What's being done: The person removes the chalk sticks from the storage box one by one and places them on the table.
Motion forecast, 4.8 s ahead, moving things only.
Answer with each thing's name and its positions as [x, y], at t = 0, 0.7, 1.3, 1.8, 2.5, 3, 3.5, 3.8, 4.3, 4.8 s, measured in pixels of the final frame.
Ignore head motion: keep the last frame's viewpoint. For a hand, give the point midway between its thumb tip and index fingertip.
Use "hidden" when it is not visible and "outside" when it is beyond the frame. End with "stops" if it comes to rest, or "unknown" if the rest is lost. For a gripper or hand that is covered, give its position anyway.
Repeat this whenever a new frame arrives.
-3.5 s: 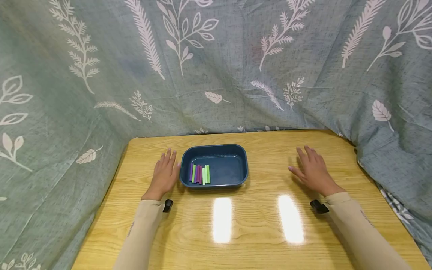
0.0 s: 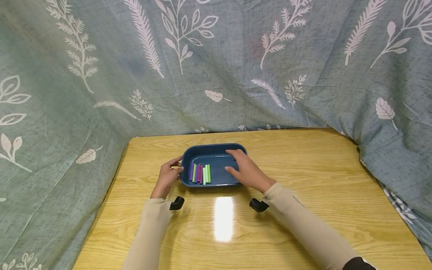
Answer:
bright green chalk stick: [209, 173] [209, 173] [209, 173] [209, 173] [209, 175] [210, 175] [213, 170] [218, 166] [235, 159] [253, 157]
right hand: [220, 160] [211, 163] [205, 167] [203, 170] [202, 174] [204, 173] [207, 166] [212, 162] [229, 154] [249, 152]

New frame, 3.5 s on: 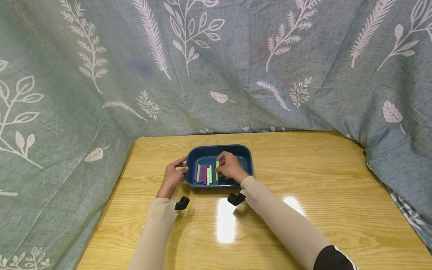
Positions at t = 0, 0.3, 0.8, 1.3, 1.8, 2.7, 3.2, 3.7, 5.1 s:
bright green chalk stick: [217, 171] [222, 167] [239, 160] [257, 158] [274, 167] [279, 173] stops
right hand: [211, 167] [216, 162] [234, 154] [253, 154] [269, 162] [275, 167] [268, 160] [248, 155] [208, 167]

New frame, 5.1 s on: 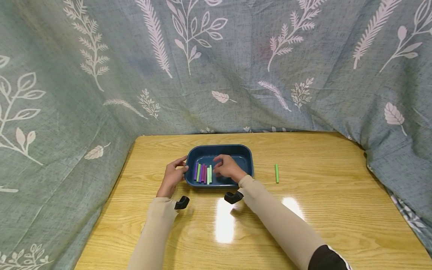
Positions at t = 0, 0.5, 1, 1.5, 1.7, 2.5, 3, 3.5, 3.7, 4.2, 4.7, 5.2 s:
light green chalk stick: [211, 174] [211, 174] [211, 175] [213, 176] [213, 175] [232, 161] [250, 158] [267, 161] [271, 163] [283, 170] [284, 174] [280, 173]
right hand: [208, 167] [204, 170] [205, 174] [207, 174] [208, 171] [228, 155] [247, 152] [262, 155] [267, 157] [279, 164] [280, 169] [280, 168]

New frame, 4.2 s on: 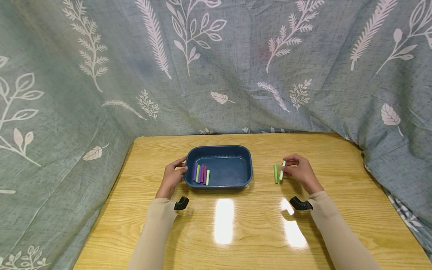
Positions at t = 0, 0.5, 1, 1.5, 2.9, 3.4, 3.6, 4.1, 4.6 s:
right hand: [277, 164] [279, 169] [278, 168] [273, 164] [237, 157] [220, 161] [215, 165] [207, 169] [204, 172]

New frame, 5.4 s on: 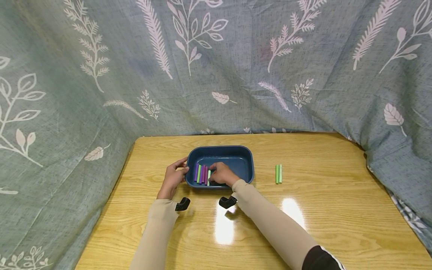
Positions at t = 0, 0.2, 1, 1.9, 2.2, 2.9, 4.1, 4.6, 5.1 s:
pale mint chalk stick: [209, 178] [209, 178] [211, 176] [238, 165] [250, 165] [275, 167] [287, 174] stops
right hand: [203, 175] [203, 176] [205, 171] [233, 159] [245, 158] [271, 161] [284, 168] stops

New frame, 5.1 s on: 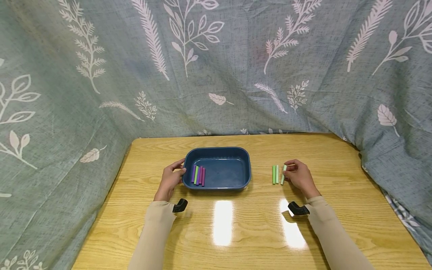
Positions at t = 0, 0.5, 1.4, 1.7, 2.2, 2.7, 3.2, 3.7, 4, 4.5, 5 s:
right hand: [280, 169] [278, 168] [260, 155] [250, 154] [231, 155] [216, 160] [205, 164] [200, 168] [199, 170] [198, 174] [198, 176]

